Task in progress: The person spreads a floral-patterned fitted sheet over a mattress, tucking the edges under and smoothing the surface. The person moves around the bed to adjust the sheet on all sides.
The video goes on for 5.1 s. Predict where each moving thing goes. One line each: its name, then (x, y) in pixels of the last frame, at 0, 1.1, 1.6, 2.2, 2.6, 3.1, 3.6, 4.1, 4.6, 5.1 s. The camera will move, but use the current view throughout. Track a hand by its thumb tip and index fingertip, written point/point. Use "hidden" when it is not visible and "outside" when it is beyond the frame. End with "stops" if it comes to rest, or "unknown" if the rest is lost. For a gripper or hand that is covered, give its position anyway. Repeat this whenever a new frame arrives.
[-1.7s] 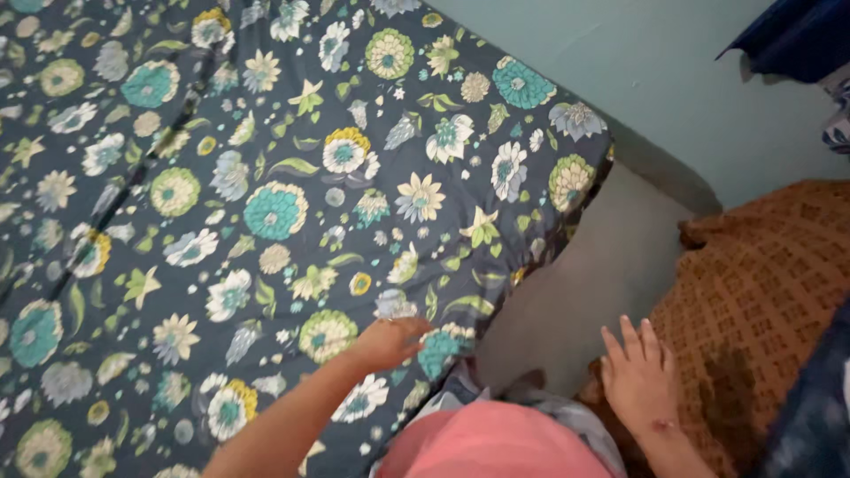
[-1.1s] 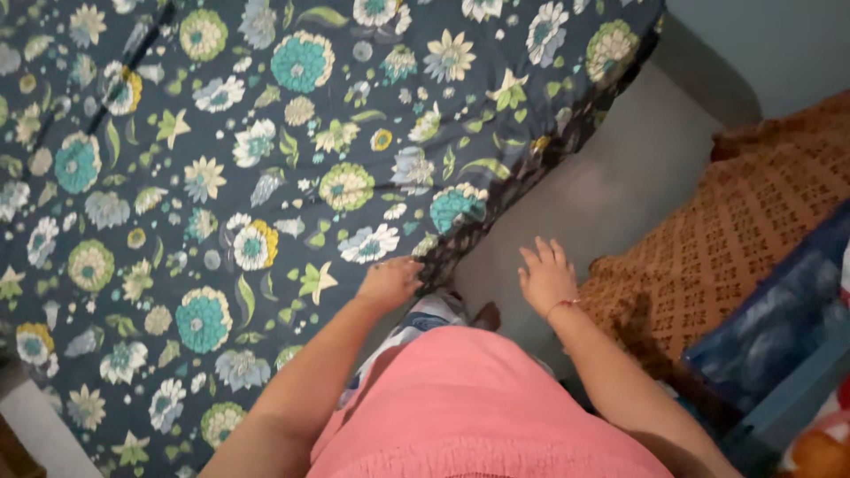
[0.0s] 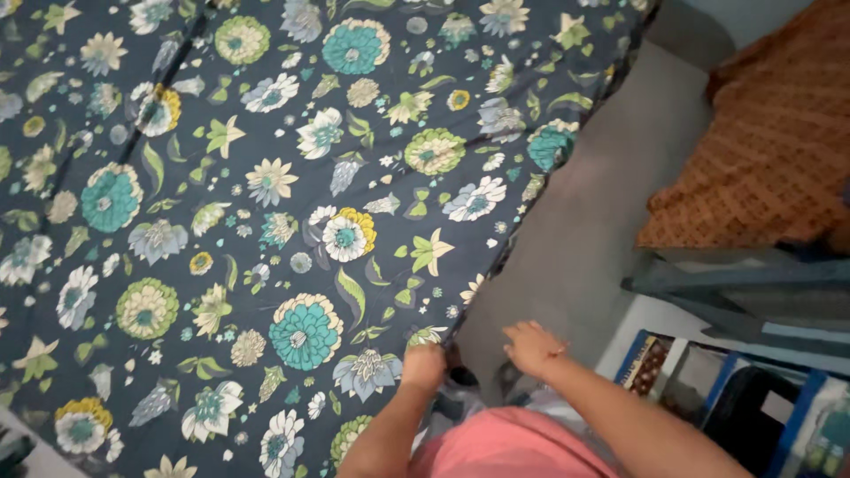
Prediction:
dark blue floral bedsheet: (266, 199) (257, 273) (192, 326) (173, 353) (153, 373) (60, 435) outside outside (39, 312) (53, 271)
left hand: (439, 357)/(436, 356) outside/(337, 462) outside outside outside outside outside outside outside outside
right hand: (508, 350)/(507, 331) (427, 462)/(425, 438) outside outside outside outside outside outside outside/(183, 474) (80, 407)/(101, 392)

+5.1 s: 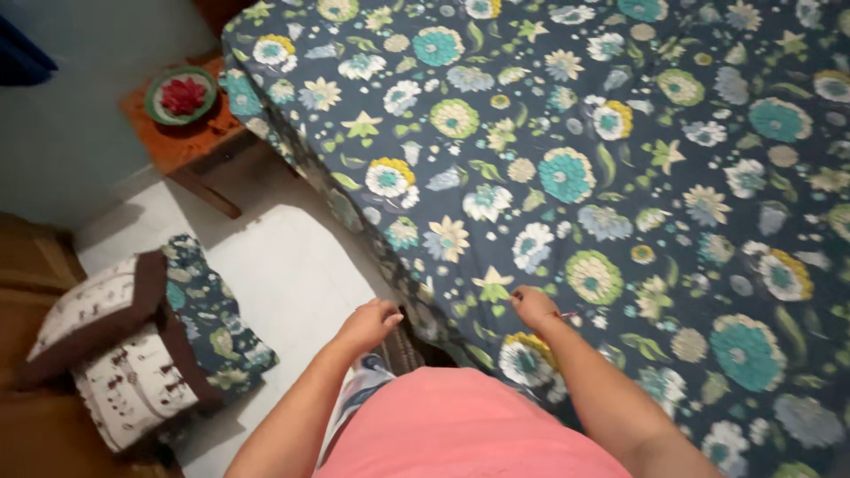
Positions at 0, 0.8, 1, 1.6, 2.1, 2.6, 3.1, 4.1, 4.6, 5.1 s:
dark blue floral bedsheet: (598, 173) (501, 178) (501, 178) (501, 178) (480, 141) (444, 118) (480, 94) (496, 147) (497, 168) (490, 163)
left hand: (399, 319)/(395, 317) (320, 229)/(318, 232) (313, 221)/(311, 226) (286, 189)/(286, 197) (292, 164)/(304, 167) (238, 89)/(268, 100) (224, 91)/(244, 97) (251, 142)/(261, 160) (257, 164)/(261, 172) (259, 167)/(268, 168)
right hand: (511, 296)/(515, 292) (406, 259)/(411, 259) (376, 257)/(383, 260) (360, 221)/(357, 227) (340, 263)/(335, 265) (282, 167)/(281, 188) (441, 209)/(444, 199) (375, 310)/(382, 320) (366, 331)/(364, 350) (362, 346)/(379, 374)

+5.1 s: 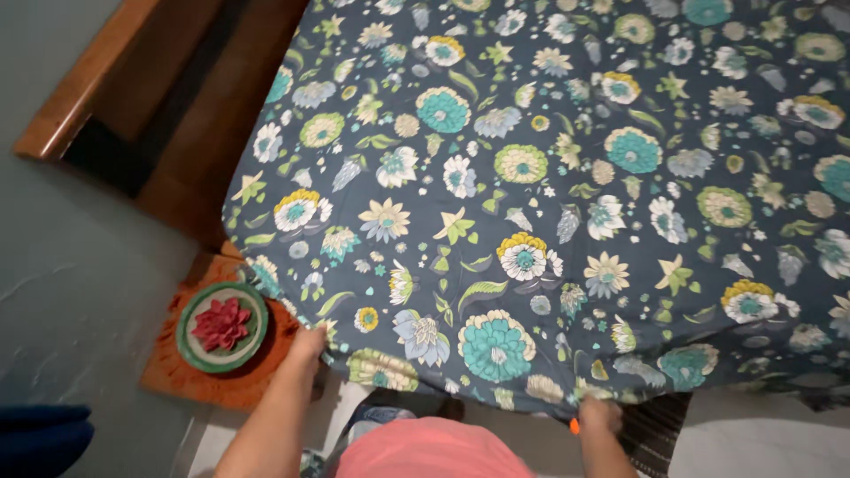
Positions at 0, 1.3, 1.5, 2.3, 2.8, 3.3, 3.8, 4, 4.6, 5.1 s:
dark blue floral bedsheet: (558, 179) (476, 163) (470, 165) (446, 172) (433, 174) (442, 176) (455, 162) (475, 167) (538, 162) (504, 167)
left hand: (328, 320)/(326, 311) (283, 254)/(301, 248) (248, 261)/(259, 268) (214, 318)/(205, 324) (194, 352)/(197, 359) (257, 292)/(233, 285) (261, 284)/(245, 275) (270, 268)/(259, 257) (355, 263)/(346, 246) (374, 295)/(363, 278)
right hand: (584, 385)/(605, 390) (388, 354)/(370, 339) (374, 357)/(358, 344) (375, 379)/(368, 376) (369, 362)/(357, 356) (374, 318)/(368, 307) (369, 297)/(365, 286) (378, 286)/(378, 272) (479, 335)/(482, 323) (509, 310)/(510, 301)

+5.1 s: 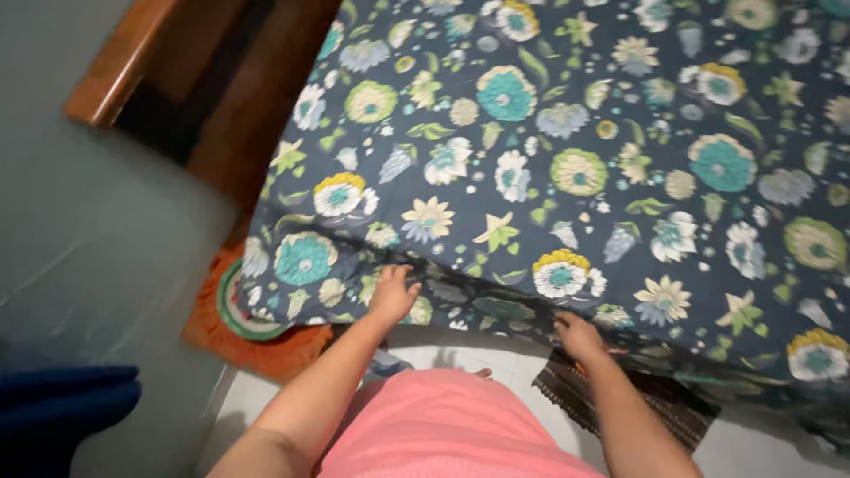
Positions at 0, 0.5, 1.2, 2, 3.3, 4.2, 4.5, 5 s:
dark blue floral bedsheet: (571, 173) (501, 165) (433, 164) (419, 165) (434, 191) (461, 194) (468, 177) (459, 183)
left hand: (418, 288)/(409, 269) (373, 268)/(360, 253) (349, 268)/(339, 265) (285, 228)/(310, 214) (324, 247)/(337, 239) (324, 226)/(341, 211) (319, 217)/(334, 202) (324, 216)/(340, 204)
right hand: (553, 321)/(555, 310) (461, 272)/(460, 246) (367, 244)/(361, 219) (375, 265)/(353, 251) (373, 265)/(364, 254) (460, 258)/(450, 251) stops

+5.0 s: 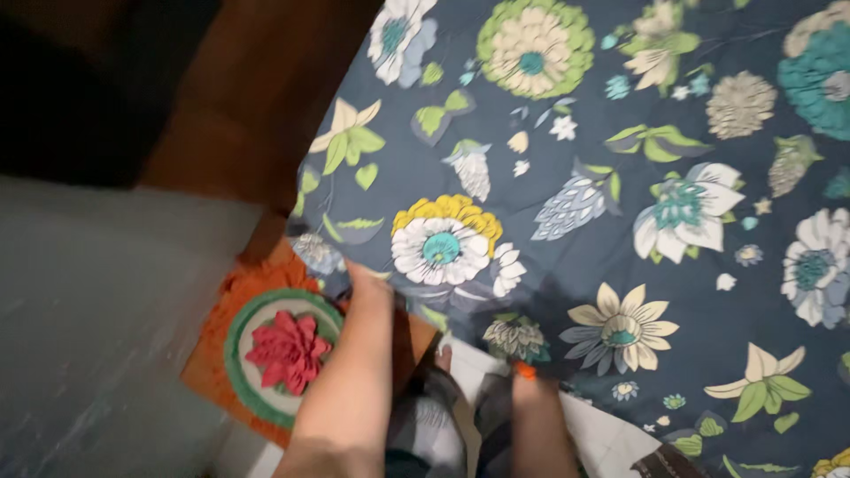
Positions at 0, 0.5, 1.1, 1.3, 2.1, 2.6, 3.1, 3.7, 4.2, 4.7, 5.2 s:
dark blue floral bedsheet: (584, 199) (564, 197) (575, 206) (590, 201) (722, 279) (794, 364) outside outside outside outside outside
left hand: (353, 215)/(382, 199) (305, 157)/(333, 160) (336, 82)/(367, 113) (355, 114)/(345, 102) outside/(642, 469) (685, 432)/(693, 435) unknown
right hand: (552, 309)/(539, 293) (554, 314)/(540, 299) (551, 314)/(536, 298) (551, 315)/(535, 298) (708, 466)/(686, 441) outside outside outside outside outside outside

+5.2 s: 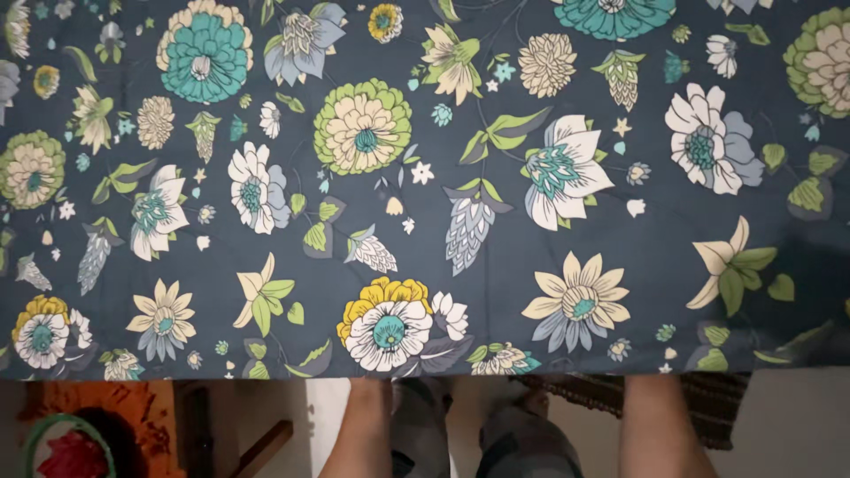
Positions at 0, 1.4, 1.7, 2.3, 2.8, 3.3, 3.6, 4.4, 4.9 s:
dark blue floral bedsheet: (425, 186) (415, 186) (410, 185) (420, 181) (483, 164) (483, 164) (483, 164) (467, 131) (540, 147)
right hand: (661, 278)/(639, 271) (462, 298)/(469, 288) (485, 347)/(493, 339) (510, 351)/(516, 349) (650, 447)/(680, 441) outside outside (641, 313)/(611, 312) (771, 324)/(733, 294)

